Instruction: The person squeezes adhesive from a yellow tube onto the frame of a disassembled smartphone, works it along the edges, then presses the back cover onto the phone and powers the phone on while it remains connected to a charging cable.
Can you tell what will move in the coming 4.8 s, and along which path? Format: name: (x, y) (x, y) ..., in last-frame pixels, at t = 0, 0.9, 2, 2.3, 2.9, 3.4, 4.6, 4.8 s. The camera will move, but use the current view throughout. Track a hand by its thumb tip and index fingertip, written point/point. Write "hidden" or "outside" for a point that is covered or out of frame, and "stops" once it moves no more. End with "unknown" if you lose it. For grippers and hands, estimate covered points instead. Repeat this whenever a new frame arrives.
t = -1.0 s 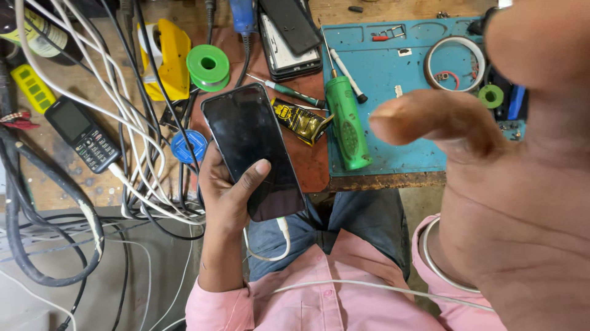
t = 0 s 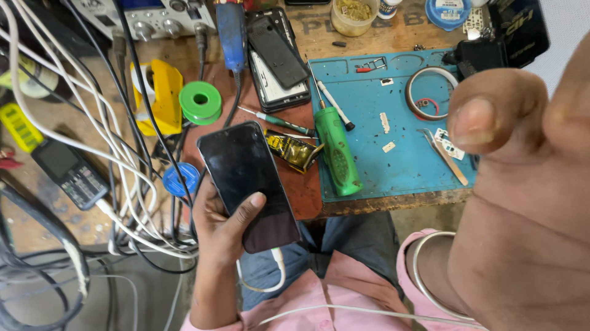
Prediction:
black touchscreen smartphone: (249, 187) (258, 183) (263, 178) (267, 177) (267, 175) (267, 173) (271, 169) (270, 168)
left hand: (262, 195)/(245, 164) (273, 193)/(253, 162) (278, 192)/(258, 164) (280, 191)/(261, 169) (281, 192)/(262, 166) (281, 190)/(262, 164) (270, 190)/(267, 164) (270, 190)/(269, 164)
right hand: (503, 153)/(501, 78) (339, 197)/(340, 184) (303, 204)/(304, 170) (305, 204)/(306, 170) (306, 204)/(307, 170) (302, 208)/(305, 166) (305, 199)/(308, 162) (304, 199)/(308, 161)

